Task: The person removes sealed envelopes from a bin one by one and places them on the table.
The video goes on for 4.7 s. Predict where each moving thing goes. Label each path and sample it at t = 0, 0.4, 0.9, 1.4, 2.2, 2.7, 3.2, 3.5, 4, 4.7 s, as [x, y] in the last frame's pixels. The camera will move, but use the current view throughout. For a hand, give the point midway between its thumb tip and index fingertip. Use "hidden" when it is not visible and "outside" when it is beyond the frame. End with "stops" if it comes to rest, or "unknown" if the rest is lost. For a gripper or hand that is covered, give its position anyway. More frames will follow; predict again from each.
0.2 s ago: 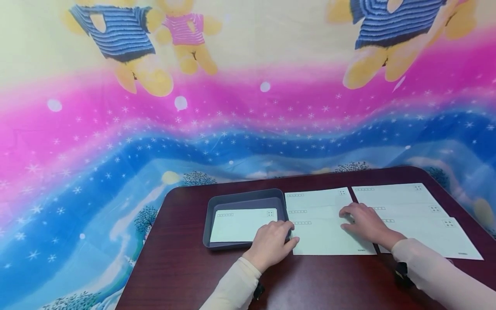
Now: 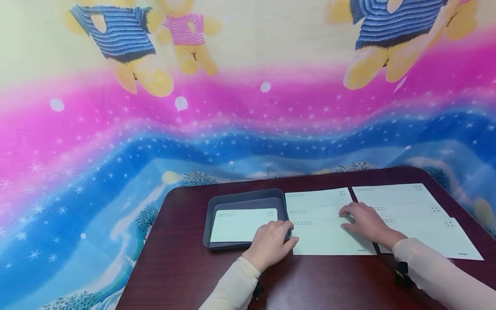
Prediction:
left hand: [298, 235] [296, 233] [291, 232] [284, 233] [274, 234] [269, 232] [264, 232] [258, 232] [252, 232] [247, 229]
right hand: [343, 222] [342, 218] [336, 214] [328, 216] [313, 220] [300, 221] [291, 224] [285, 224] [279, 224] [271, 221]

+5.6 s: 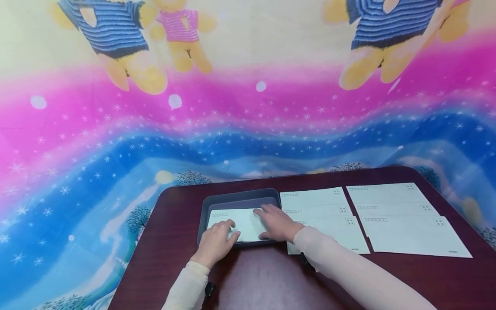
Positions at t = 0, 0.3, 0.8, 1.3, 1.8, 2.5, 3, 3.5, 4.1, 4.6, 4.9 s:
pale green envelope: [241, 225] [241, 225] [240, 226] [238, 228] [238, 226] [241, 224] [244, 216] [249, 211] [253, 210] [262, 207] [268, 209]
left hand: [239, 231] [239, 232] [238, 234] [238, 235] [238, 233] [239, 228] [241, 224] [242, 223] [243, 224] [248, 225] [251, 224]
right hand: [259, 225] [258, 226] [257, 227] [256, 223] [256, 213] [258, 208] [262, 201] [270, 197] [275, 195] [285, 193] [291, 194]

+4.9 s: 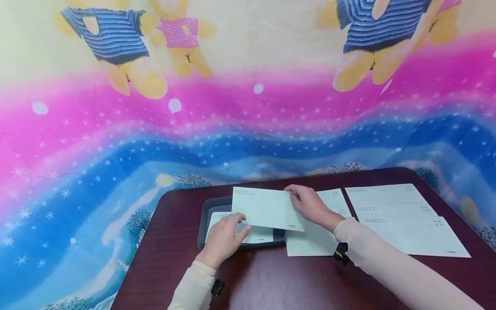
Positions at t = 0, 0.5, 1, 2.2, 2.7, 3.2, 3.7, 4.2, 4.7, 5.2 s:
pale green envelope: [267, 208] [275, 210] [284, 212] [306, 221] [316, 222] [326, 226] [343, 234] [358, 240] [381, 250] [397, 254]
left hand: [250, 224] [252, 226] [254, 227] [264, 230] [270, 231] [277, 233] [288, 233] [300, 242] [309, 248] [317, 254]
right hand: [289, 194] [298, 196] [308, 197] [331, 203] [338, 204] [350, 208] [364, 217] [380, 222] [400, 229] [414, 233]

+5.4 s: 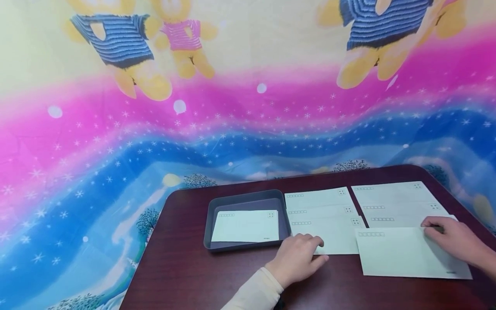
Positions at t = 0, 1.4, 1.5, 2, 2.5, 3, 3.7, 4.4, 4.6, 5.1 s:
pale green envelope: [410, 252] [432, 250] stops
left hand: [327, 252] [343, 257] [343, 258] [341, 258] [335, 255] [319, 247] [297, 239] [279, 234] [275, 234] [266, 234]

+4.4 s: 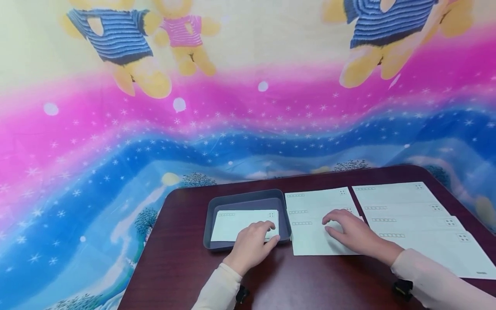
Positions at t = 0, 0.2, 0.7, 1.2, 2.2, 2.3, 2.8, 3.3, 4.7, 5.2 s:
pale green envelope: [244, 224] [244, 224] [244, 224] [244, 224] [246, 224] [246, 224] [246, 222] [245, 223] [255, 214] [270, 215]
left hand: [280, 234] [276, 235] [267, 235] [257, 233] [252, 231] [252, 232] [253, 231] [252, 229] [254, 224] [258, 225]
right hand: [327, 227] [322, 226] [295, 222] [274, 220] [262, 223] [262, 223] [262, 217] [261, 208] [277, 198] [290, 199]

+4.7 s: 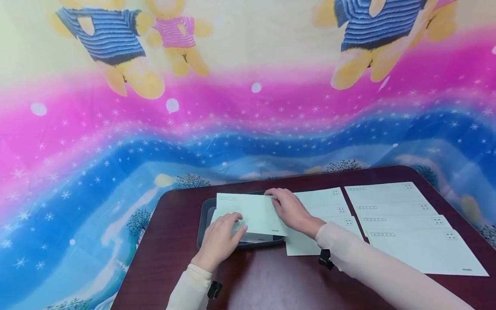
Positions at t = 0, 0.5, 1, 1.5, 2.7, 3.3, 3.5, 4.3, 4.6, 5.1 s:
pale green envelope: [249, 214] [263, 216] [273, 220] [289, 221] [323, 238] [332, 240] [334, 241] [333, 249] stops
left hand: [248, 224] [252, 226] [255, 226] [264, 227] [280, 237] [287, 239] [289, 241] [293, 249] [294, 251] [295, 254]
right hand: [270, 198] [284, 199] [293, 202] [309, 203] [340, 215] [347, 218] [348, 220] [344, 233] stops

